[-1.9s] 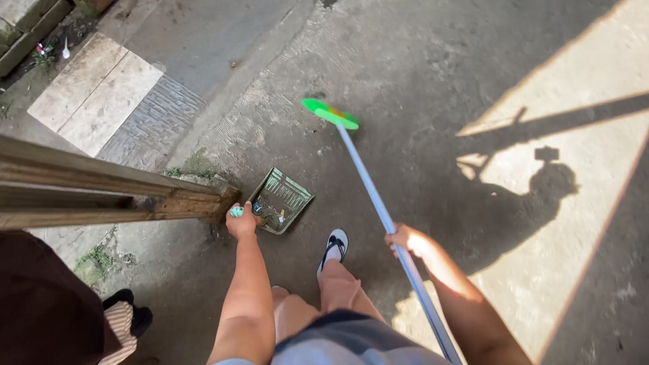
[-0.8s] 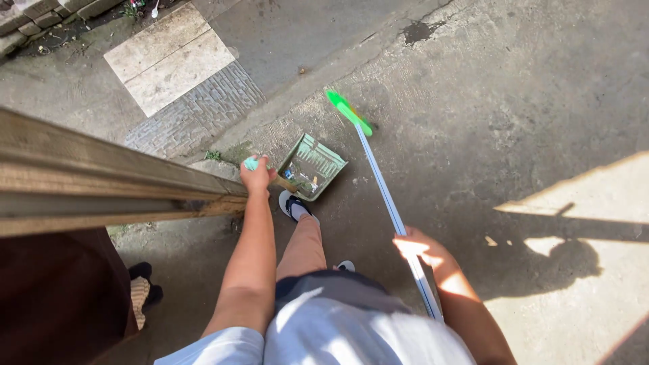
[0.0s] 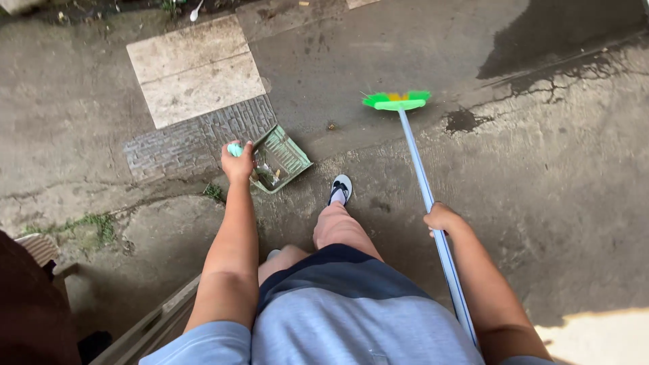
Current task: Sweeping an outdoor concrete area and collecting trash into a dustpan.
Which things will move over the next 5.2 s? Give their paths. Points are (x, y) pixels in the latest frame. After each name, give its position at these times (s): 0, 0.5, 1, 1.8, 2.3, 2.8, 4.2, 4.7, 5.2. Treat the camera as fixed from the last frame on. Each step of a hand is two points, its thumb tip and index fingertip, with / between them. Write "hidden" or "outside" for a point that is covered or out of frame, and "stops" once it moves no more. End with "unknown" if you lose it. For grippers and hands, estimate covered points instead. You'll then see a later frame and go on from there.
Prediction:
green broom with pale blue handle: (426, 193) (414, 163) (387, 143) (374, 139) (366, 129) (256, 75) outside outside outside
pale green long-handled dustpan: (272, 159) (297, 107) (286, 103) (270, 99) (253, 99) (174, 106) outside outside outside
left hand: (250, 141)/(239, 141) (289, 96)/(279, 96) (263, 89)/(253, 88) (256, 99)/(244, 95) (228, 109)/(218, 108) (137, 132)/(128, 137) outside outside outside
right hand: (428, 219)/(429, 221) (441, 207)/(442, 210) (424, 196)/(422, 181) (387, 182)/(393, 182) (383, 172)/(386, 173) (287, 110)/(288, 108) outside outside outside

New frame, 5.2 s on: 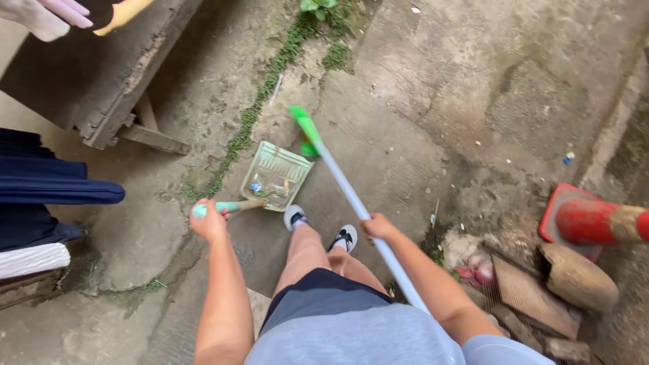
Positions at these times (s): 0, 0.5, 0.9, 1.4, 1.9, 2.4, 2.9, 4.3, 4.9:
green broom with pale blue handle: (357, 205) (315, 150) (364, 139) (437, 141) (484, 149) (468, 161) (432, 147) (479, 132) (510, 106)
pale green long-handled dustpan: (269, 184) (269, 148) (291, 124) (351, 88) (391, 83) (385, 51) (425, 16) (509, 36) (546, 10)
left hand: (211, 199)/(205, 198) (224, 147)/(218, 146) (252, 117)/(246, 114) (300, 85)/(294, 84) (341, 61)/(337, 58) (362, 14)/(358, 13) outside outside outside
right hand: (357, 222)/(361, 224) (324, 172)/(325, 171) (363, 163)/(364, 160) (441, 161)/(440, 160) (486, 171)/(486, 168) (464, 168)/(465, 172) (419, 157)/(417, 164) (463, 143)/(462, 144) (488, 122)/(488, 125)

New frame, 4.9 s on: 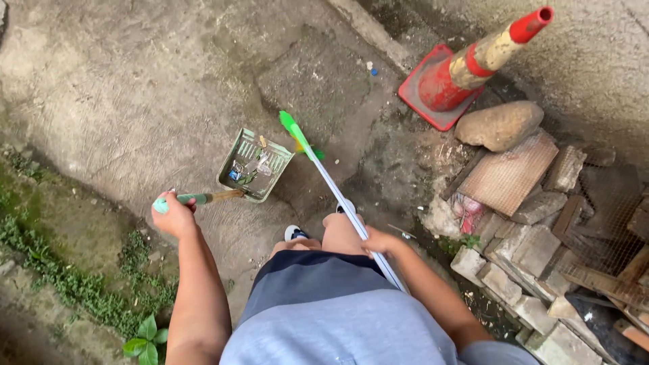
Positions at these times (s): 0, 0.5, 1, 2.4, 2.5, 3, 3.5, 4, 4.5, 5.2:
green broom with pale blue handle: (343, 203) (368, 159) (417, 121) (328, 49) (328, 32) (260, 47) outside outside outside outside
pale green long-handled dustpan: (249, 171) (259, 131) (272, 109) (234, 37) (233, 31) (159, 27) (77, 22) (96, 31) (114, 50) (86, 69)
left hand: (171, 191)/(167, 191) (199, 153)/(195, 155) (197, 149)/(201, 152) (163, 80)/(165, 84) (158, 73)/(159, 77) (87, 76)/(89, 80) (26, 86)/(30, 90) (66, 85)/(71, 93) (105, 103)/(111, 109) (146, 77)/(151, 83)
right hand: (360, 243)/(360, 238) (399, 196)/(393, 195) (419, 136)/(422, 139) (365, 75)/(363, 76) (361, 60)/(358, 57) (293, 60)/(293, 61) outside outside outside outside

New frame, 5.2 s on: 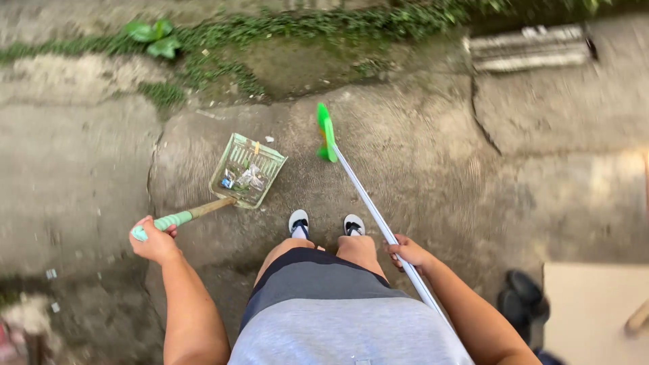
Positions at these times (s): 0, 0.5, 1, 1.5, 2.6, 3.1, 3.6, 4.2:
green broom with pale blue handle: (380, 221) (337, 238) (356, 202) (383, 235) (260, 164) (243, 132) (267, 147) (302, 167)
pale green long-handled dustpan: (241, 177) (209, 251) (214, 322) (241, 359) (188, 196) (169, 157) (200, 124) (232, 132)
left hand: (149, 218)/(147, 216) outside outside outside (141, 247)/(139, 251) (139, 173)/(134, 176) (168, 142)/(163, 143) (190, 138)/(189, 145)
right hand: (385, 251)/(383, 245) (369, 251)/(364, 248) (379, 218)/(369, 206) (383, 245)/(384, 241) (257, 172)/(260, 171) (253, 148)/(253, 145) (265, 160)/(267, 157) (313, 193)/(316, 172)

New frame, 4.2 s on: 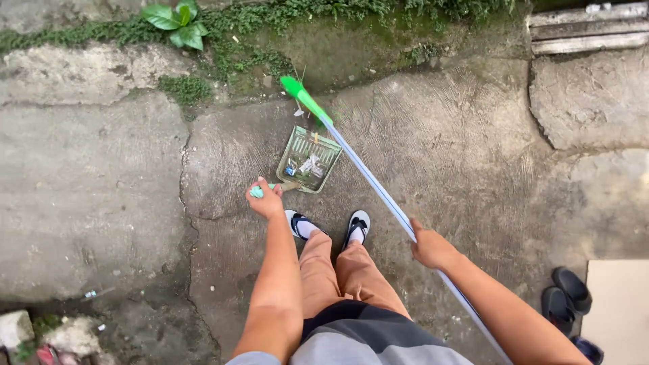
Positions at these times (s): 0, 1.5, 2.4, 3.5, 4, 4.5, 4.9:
green broom with pale blue handle: (396, 211) (343, 202) (339, 238) (382, 267) (483, 254) (621, 226) (636, 189)
pale green long-handled dustpan: (304, 164) (245, 178) (262, 156) (318, 171) (381, 152) (577, 114) outside
left hand: (259, 176)/(256, 182) (197, 218)/(190, 222) (240, 179)/(232, 170) (279, 178)/(269, 169) (350, 134)/(343, 126) (544, 63)/(538, 60) outside
right hand: (415, 245)/(413, 217) (347, 213)/(345, 194) (359, 316)/(363, 284) (385, 295)/(386, 267) (472, 289)/(477, 270) (599, 251)/(596, 245) (635, 204)/(632, 198)

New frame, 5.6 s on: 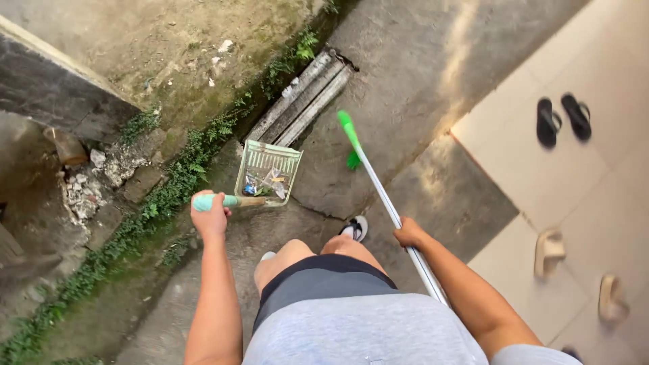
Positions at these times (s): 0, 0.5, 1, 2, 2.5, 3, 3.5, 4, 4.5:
green broom with pale blue handle: (391, 211) (354, 143) (371, 118) (486, 11) outside outside outside outside outside
pale green long-handled dustpan: (263, 179) (257, 152) (285, 82) outside outside outside outside outside outside
left hand: (222, 194)/(213, 193) (219, 182)/(213, 185) (244, 114)/(237, 114) outside outside outside outside outside outside
right hand: (396, 235)/(397, 229) (342, 140)/(344, 141) (367, 124)/(370, 125) (486, 15)/(487, 19) outside outside outside outside outside

